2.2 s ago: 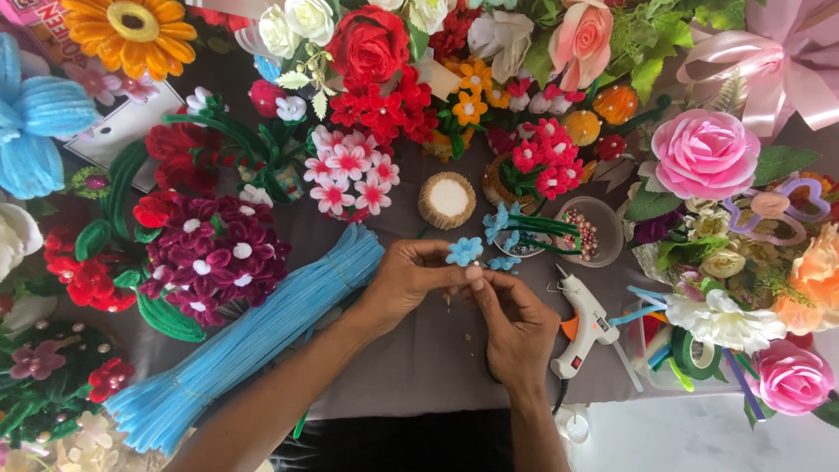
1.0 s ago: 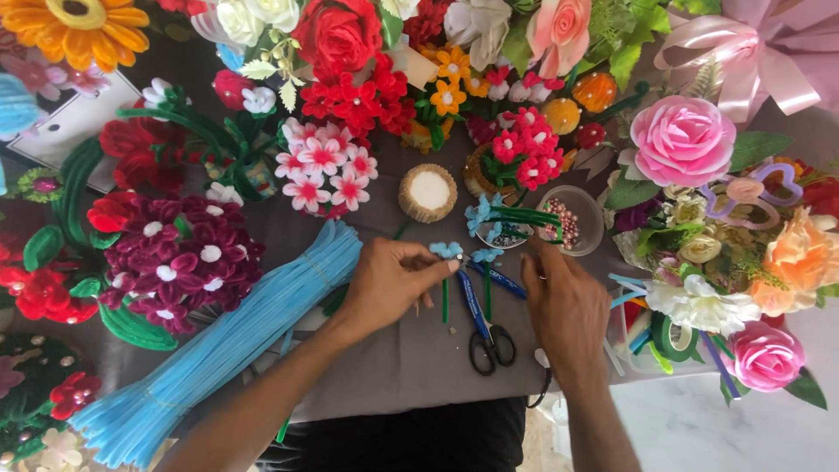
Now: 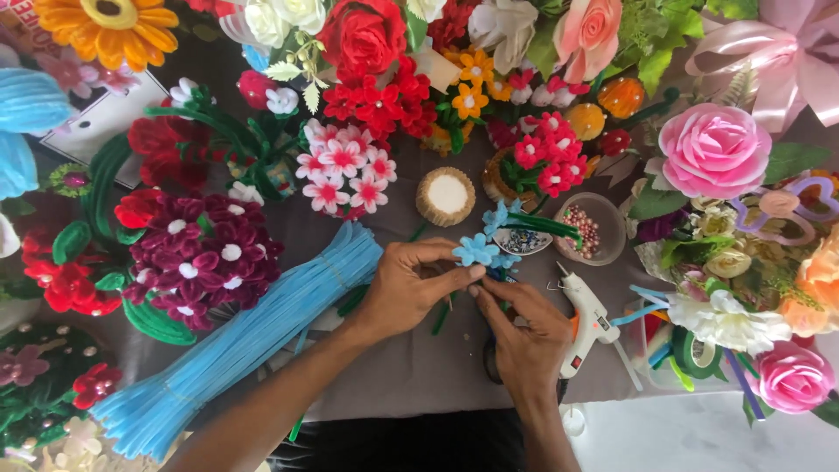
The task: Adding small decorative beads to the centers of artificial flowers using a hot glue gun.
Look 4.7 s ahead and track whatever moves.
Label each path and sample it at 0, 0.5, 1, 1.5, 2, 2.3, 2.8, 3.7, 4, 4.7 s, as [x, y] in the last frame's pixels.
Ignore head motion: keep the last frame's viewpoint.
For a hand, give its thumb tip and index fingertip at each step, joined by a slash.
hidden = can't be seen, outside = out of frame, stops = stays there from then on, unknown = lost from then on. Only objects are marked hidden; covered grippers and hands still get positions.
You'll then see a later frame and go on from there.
clear cup of pink beads: [589, 229] [589, 229] [589, 229] [589, 229] [589, 229] [589, 229] [589, 229] [590, 223] [597, 222] [502, 248]
small blue pipe-cleaner flower: [475, 250] [457, 225] [454, 222] [440, 212] [464, 236] [461, 247] [469, 246] [469, 246] hidden hidden
small blue pipe-cleaner flower: [496, 219] [496, 219] [497, 221] [463, 268] [469, 270] [469, 270] hidden hidden hidden hidden
small blue pipe-cleaner flower: hidden hidden [516, 212] [523, 220] [530, 220] [529, 228] [501, 293] [497, 262] hidden hidden
left hand: [477, 273]/[476, 274] [464, 250]/[466, 249] [461, 246]/[455, 242] [450, 235]/[445, 230] [456, 256]/[452, 249] [455, 261]/[452, 250] [475, 287]/[492, 264] [480, 273]/[470, 258] [519, 258]/[506, 243] [472, 252]/[474, 236]
right hand: [478, 292]/[482, 278] [509, 266]/[515, 254] [541, 233]/[534, 225] [440, 297]/[448, 283] [527, 224]/[536, 215] [535, 231]/[539, 225] [502, 290]/[494, 294] [568, 250]/[571, 247] [573, 254]/[576, 257] [566, 275]/[559, 269]

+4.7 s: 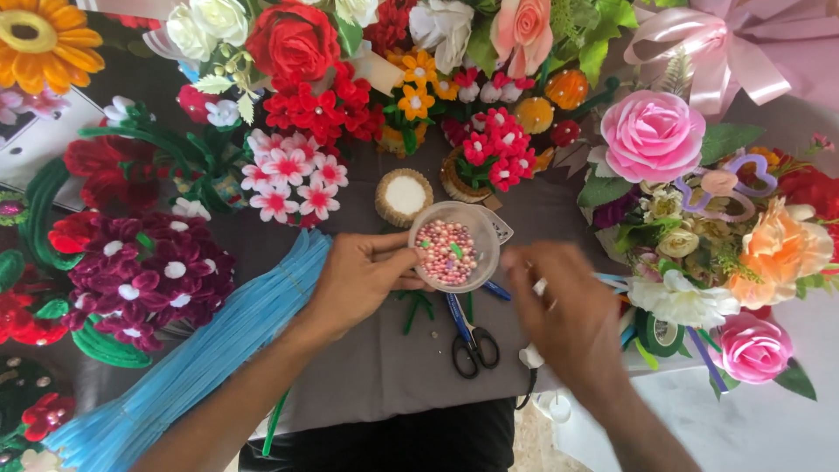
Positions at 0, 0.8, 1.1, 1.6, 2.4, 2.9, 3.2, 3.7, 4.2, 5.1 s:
clear cup of pink beads: [454, 246] [450, 260] [472, 252] [486, 250] [515, 231] [495, 230] [492, 232] [491, 234] [488, 228] [488, 228]
leaf-shaped dish of dark beads: [496, 227] [528, 223] [536, 209] stops
small blue pipe-cleaner flower: hidden hidden hidden hidden hidden hidden hidden [442, 244] [452, 232] [455, 261]
left hand: [425, 252]/[430, 236] [417, 269]/[422, 244] [441, 259]/[442, 237] [456, 252]/[458, 235] [481, 295]/[475, 271] [454, 271]/[442, 278] [451, 267]/[441, 275] [439, 265]/[433, 272] [444, 248]/[441, 253] [441, 268]/[448, 255]
right hand: [516, 268]/[508, 263] [560, 246]/[570, 257] [556, 222]/[572, 238] [557, 221]/[569, 246] [551, 229]/[551, 230] [522, 228]/[524, 225] [520, 230]/[521, 231] [507, 227]/[522, 219] [465, 249]/[458, 227] [466, 262]/[458, 263]

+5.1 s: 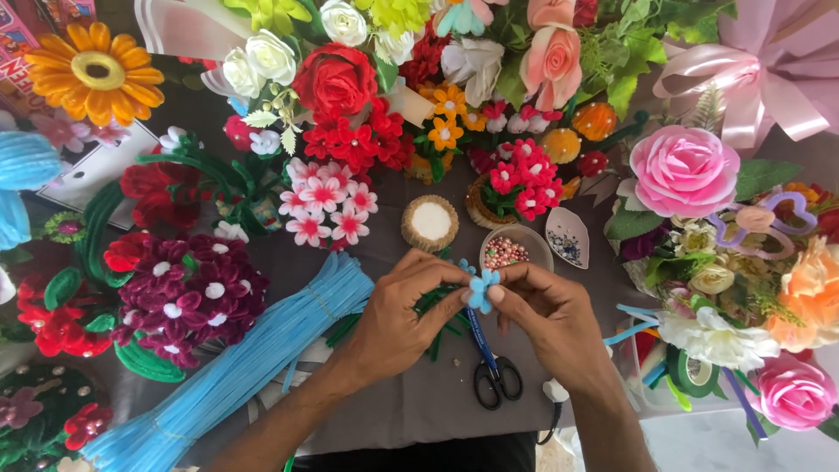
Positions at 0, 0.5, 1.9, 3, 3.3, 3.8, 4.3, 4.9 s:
small blue pipe-cleaner flower: [482, 290] [483, 297] [461, 302] [453, 304] [453, 302] stops
left hand: [468, 296]/[475, 283] [466, 299]/[469, 293] [459, 312]/[460, 287] [453, 304]/[455, 296] [450, 302]/[458, 300] [449, 299]/[453, 301] [444, 300]/[452, 294] [456, 316]/[458, 289]
right hand: [493, 291]/[485, 291] [490, 291]/[483, 292] [475, 304]/[472, 294] [483, 297]/[470, 280] [474, 315]/[471, 302] [471, 312]/[470, 303] [471, 301]/[464, 302] [457, 308]/[467, 303]

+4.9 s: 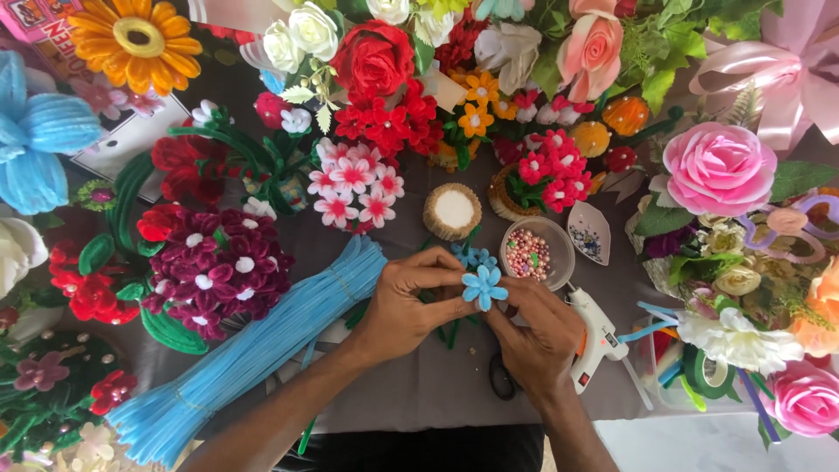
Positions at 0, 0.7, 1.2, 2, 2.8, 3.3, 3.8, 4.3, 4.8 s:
small blue pipe-cleaner flower: [484, 287] [475, 284] [477, 293] [475, 294] [477, 291] [481, 284] [481, 280] [490, 293] [482, 306]
left hand: [481, 303]/[484, 277] [470, 293]/[473, 274] [476, 299]/[481, 280] [476, 298]/[476, 277] [476, 295]/[480, 284] [488, 312]/[489, 268] [485, 305]/[488, 267] [489, 308]/[498, 280] [484, 308]/[494, 298]
right hand: [481, 296]/[491, 292] [486, 309]/[484, 296] [492, 289]/[491, 287] [493, 291]/[490, 301] [504, 303]/[501, 304] unknown

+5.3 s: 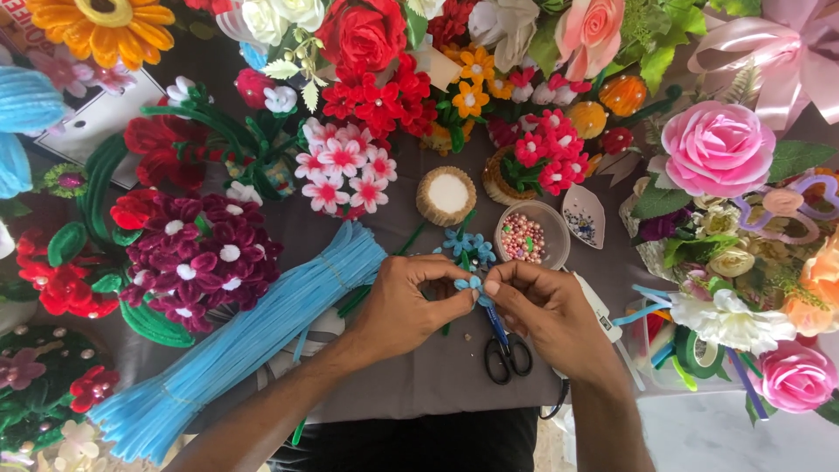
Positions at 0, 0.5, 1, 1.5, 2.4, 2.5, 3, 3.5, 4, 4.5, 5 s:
white hot glue gun: [599, 316] [599, 316] [599, 316] [599, 316] [599, 316] [599, 316] [598, 320] [594, 334] [605, 353] [578, 360] [573, 359]
small blue pipe-cleaner flower: [472, 288] [486, 273] [483, 280] [463, 256] [437, 234] [443, 237] [471, 255] [480, 264] [483, 264] [518, 262] [528, 271]
left hand: [477, 291]/[478, 279] [485, 304]/[489, 260] [467, 260]/[492, 270] [438, 236]/[469, 242] [402, 225]/[439, 220] [408, 227]/[444, 230] [448, 254]/[475, 237] [459, 264]/[482, 244] [484, 292]/[491, 249] [518, 321]/[518, 247] [526, 325]/[528, 255]
right hand: [490, 288]/[485, 300] [507, 270]/[500, 274] [503, 274]/[497, 278] [491, 252]/[500, 215] [442, 268]/[440, 253] [469, 286]/[476, 277] [569, 341]/[585, 360] [566, 367]/[584, 376] [570, 385]/[596, 391] [558, 400]/[574, 393] [557, 401]/[571, 395]

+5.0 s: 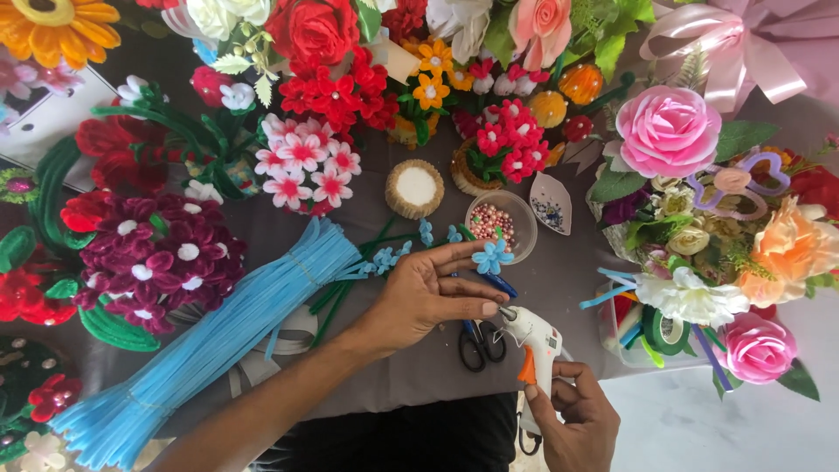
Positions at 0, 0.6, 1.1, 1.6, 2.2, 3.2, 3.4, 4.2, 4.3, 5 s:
white hot glue gun: [539, 341] [540, 343] [541, 323] [508, 311] [512, 314] [507, 314] [510, 316] [513, 336] [513, 336] [498, 312]
small blue pipe-cleaner flower: [492, 257] [469, 248] [473, 276] [539, 303] [551, 321] [546, 330] [549, 334] [555, 358] [555, 358] [541, 333]
left hand: [490, 310]/[492, 242] [474, 299]/[470, 236] [512, 351]/[462, 260] [539, 342]/[534, 332] [532, 349]/[546, 328] [528, 355]/[538, 352] [529, 357]/[544, 348] [524, 377]/[534, 386] [525, 377]/[543, 374] [519, 352]/[524, 352]
right hand: [529, 384]/[543, 377] [528, 383]/[542, 377] [520, 359]/[538, 363] [498, 354]/[518, 361] [520, 276]/[505, 239] [514, 254]/[506, 262] [507, 260]/[475, 243] [493, 276]/[469, 283] [492, 275]/[474, 286] [641, 384]/[641, 398]

